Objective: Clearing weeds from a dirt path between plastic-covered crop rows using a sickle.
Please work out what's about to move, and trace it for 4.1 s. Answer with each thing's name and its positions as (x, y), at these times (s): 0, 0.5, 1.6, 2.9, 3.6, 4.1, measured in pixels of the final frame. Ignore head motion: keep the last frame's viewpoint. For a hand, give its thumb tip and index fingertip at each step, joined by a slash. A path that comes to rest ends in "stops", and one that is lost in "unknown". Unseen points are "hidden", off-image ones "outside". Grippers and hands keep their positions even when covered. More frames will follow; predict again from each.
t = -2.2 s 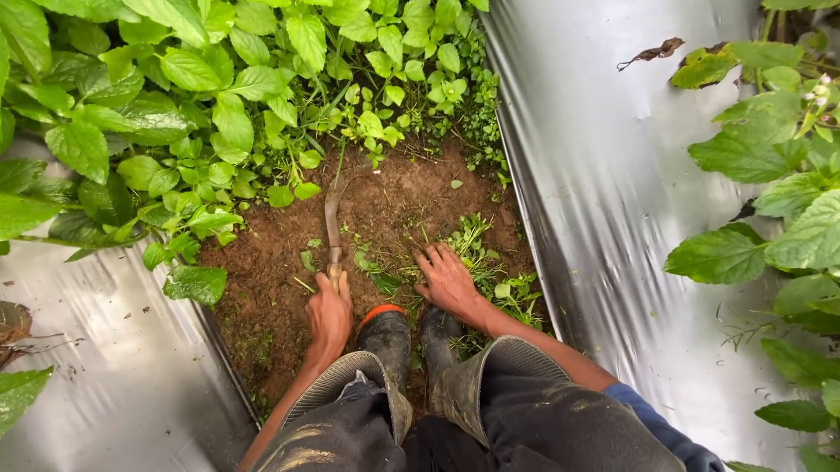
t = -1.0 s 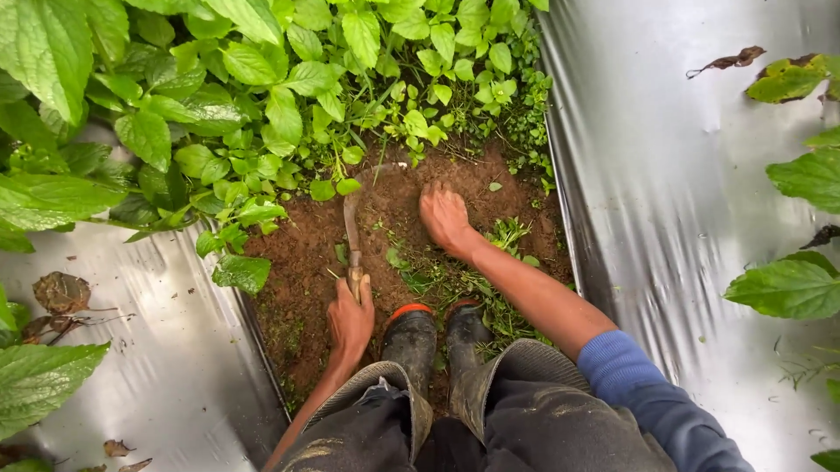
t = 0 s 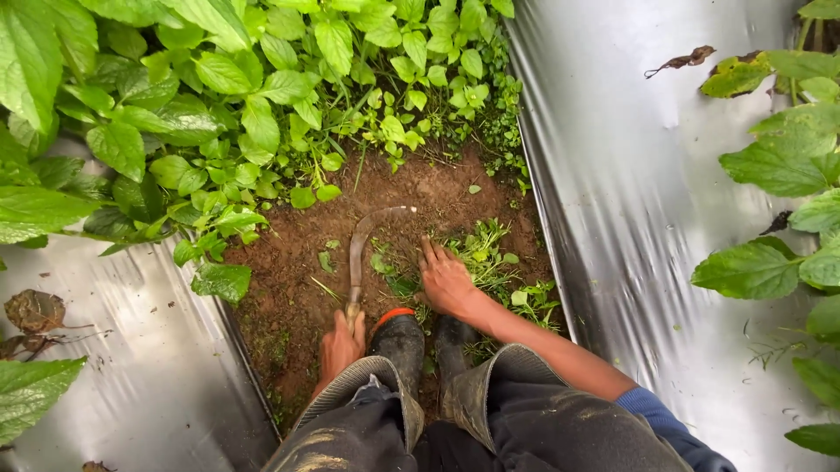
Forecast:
curved sickle with wooden handle: (356, 275) (359, 291) (339, 269) (367, 264) (345, 246) (396, 253)
small pile of cut green weeds: (483, 265) (483, 264) (485, 264) (504, 284) (502, 287) (507, 294)
left hand: (364, 313)/(347, 312) (359, 332)/(347, 333) (349, 310)/(338, 314) (367, 306)/(351, 306) (361, 294)/(349, 299) (387, 290)/(369, 287)
right hand: (418, 288)/(419, 253) (421, 284)/(419, 256) (420, 271)/(416, 255) (455, 279)/(465, 245) (463, 284)/(490, 267) (457, 289)/(490, 264)

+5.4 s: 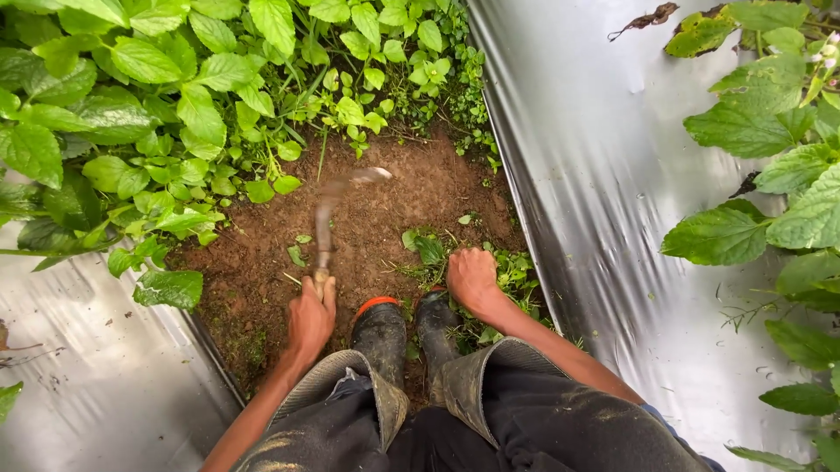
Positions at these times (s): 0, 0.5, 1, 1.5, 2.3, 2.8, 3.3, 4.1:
curved sickle with wooden handle: (323, 241) (342, 264) (313, 240) (354, 201) outside (384, 162) (465, 208) (473, 203)
small pile of cut green weeds: (488, 278) (492, 274) (491, 278) (502, 288) (457, 283) stops
left hand: (343, 291)/(330, 298) (345, 302)/(332, 310) (327, 286)/(323, 297) (352, 253)/(342, 253) (453, 43)/(435, 45) (413, 190)/(413, 192) (481, 219)/(475, 227) (494, 221)/(489, 230)
right hand: (463, 272)/(466, 280) (427, 261)/(434, 261) (388, 270)/(387, 229) (452, 279)/(466, 279) (471, 170)/(474, 185) (481, 163)/(497, 110) (509, 138)/(500, 72) (515, 132)/(505, 69)

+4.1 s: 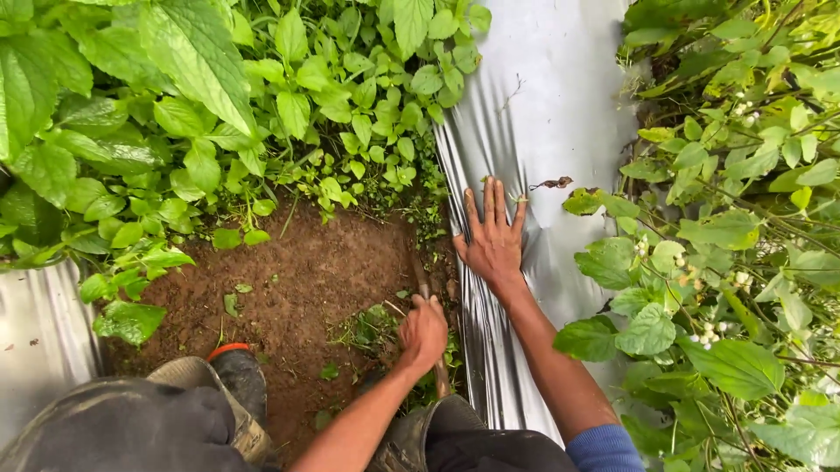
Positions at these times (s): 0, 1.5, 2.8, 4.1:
curved sickle with wooden handle: (421, 278) (426, 279) (381, 292) (402, 304)
left hand: (437, 296)/(430, 303) (437, 299)/(430, 303) (407, 302)/(400, 308) (427, 317)/(418, 323)
right hand: (465, 231)/(467, 187) (467, 232)/(470, 190) (412, 230)/(420, 237) (439, 234)/(432, 221)

